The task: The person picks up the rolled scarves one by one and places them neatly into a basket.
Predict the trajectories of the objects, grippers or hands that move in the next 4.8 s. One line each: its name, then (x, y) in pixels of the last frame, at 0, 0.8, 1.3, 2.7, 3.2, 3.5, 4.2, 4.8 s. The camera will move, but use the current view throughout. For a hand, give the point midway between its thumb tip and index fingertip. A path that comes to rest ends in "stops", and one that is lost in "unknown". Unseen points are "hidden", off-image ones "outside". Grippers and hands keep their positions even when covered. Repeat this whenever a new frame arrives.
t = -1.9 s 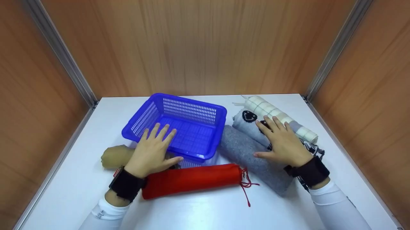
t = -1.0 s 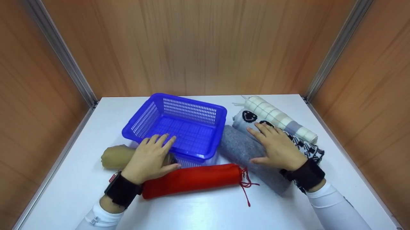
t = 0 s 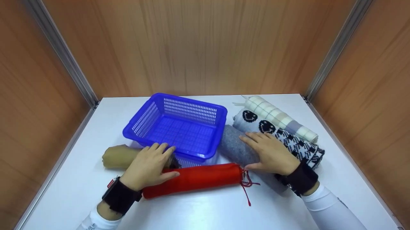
left hand: (174, 161) (175, 168) (177, 175) (180, 181) (180, 183) (181, 184) (179, 183) (177, 183)
right hand: (240, 153) (236, 159) (233, 162) (223, 171) (222, 175) stops

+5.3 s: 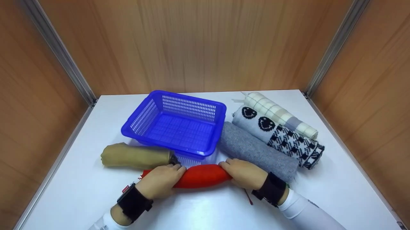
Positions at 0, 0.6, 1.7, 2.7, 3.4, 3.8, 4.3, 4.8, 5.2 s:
red rolled scarf: (192, 177) (192, 175) (191, 169) (189, 161) (187, 155) (187, 151) (186, 145) (185, 141) (183, 138)
left hand: (176, 181) (174, 179) (172, 170) (173, 164) (172, 159) (172, 154) (169, 145) (166, 139) (165, 136)
right hand: (222, 174) (222, 174) (221, 170) (220, 165) (219, 161) (219, 158) (217, 153) (216, 149) (214, 147)

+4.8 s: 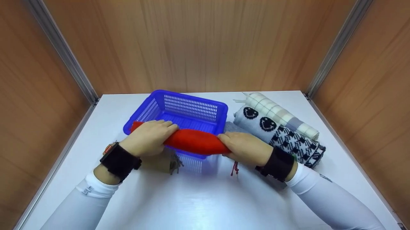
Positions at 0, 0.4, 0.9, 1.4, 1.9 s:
red rolled scarf: (187, 141) (185, 138) (184, 132) (183, 127) (182, 123)
left hand: (168, 138) (167, 135) (167, 130) (164, 124) (162, 121)
right hand: (217, 149) (216, 146) (215, 141) (214, 138) (212, 133)

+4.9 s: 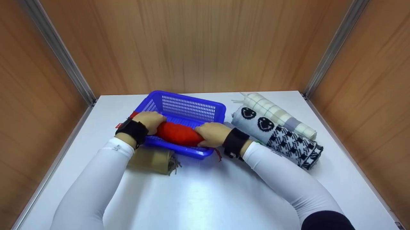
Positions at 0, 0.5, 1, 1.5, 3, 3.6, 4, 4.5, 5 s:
left hand: (156, 127) (156, 130) (157, 134) (157, 128) (151, 129) (148, 124) (147, 125) (145, 128) (138, 134)
right hand: (195, 142) (195, 144) (195, 145) (193, 142) (195, 143) (188, 137) (186, 135) (181, 137) (175, 143)

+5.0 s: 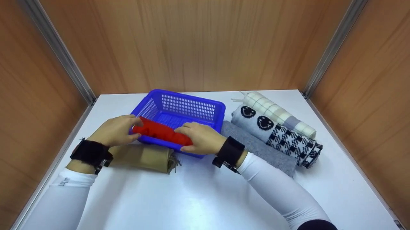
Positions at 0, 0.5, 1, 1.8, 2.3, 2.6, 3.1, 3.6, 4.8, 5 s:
olive rolled scarf: (138, 156) (138, 156) (138, 156) (138, 156) (140, 156) (141, 158) (141, 162) (142, 165) stops
left hand: (137, 132) (128, 139) (118, 148) (121, 154) (123, 154) (124, 157) (125, 162) (127, 164) stops
right hand: (175, 141) (171, 147) (167, 153) (165, 158) (166, 159) (164, 161) (160, 165) (156, 171) stops

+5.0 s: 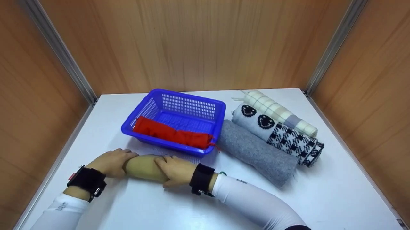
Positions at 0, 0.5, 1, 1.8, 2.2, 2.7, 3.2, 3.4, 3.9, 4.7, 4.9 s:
olive rolled scarf: (143, 167) (142, 166) (142, 166) (140, 164) (140, 161) (141, 156) (143, 150) (145, 147) (150, 140) (154, 132) (156, 129)
left hand: (129, 167) (127, 166) (123, 165) (122, 163) (120, 160) (122, 154) (124, 148) (126, 145) (129, 138) (135, 129) (136, 127)
right hand: (155, 173) (156, 171) (158, 168) (157, 166) (158, 163) (158, 159) (162, 153) (163, 150) (168, 143) (174, 136) (175, 133)

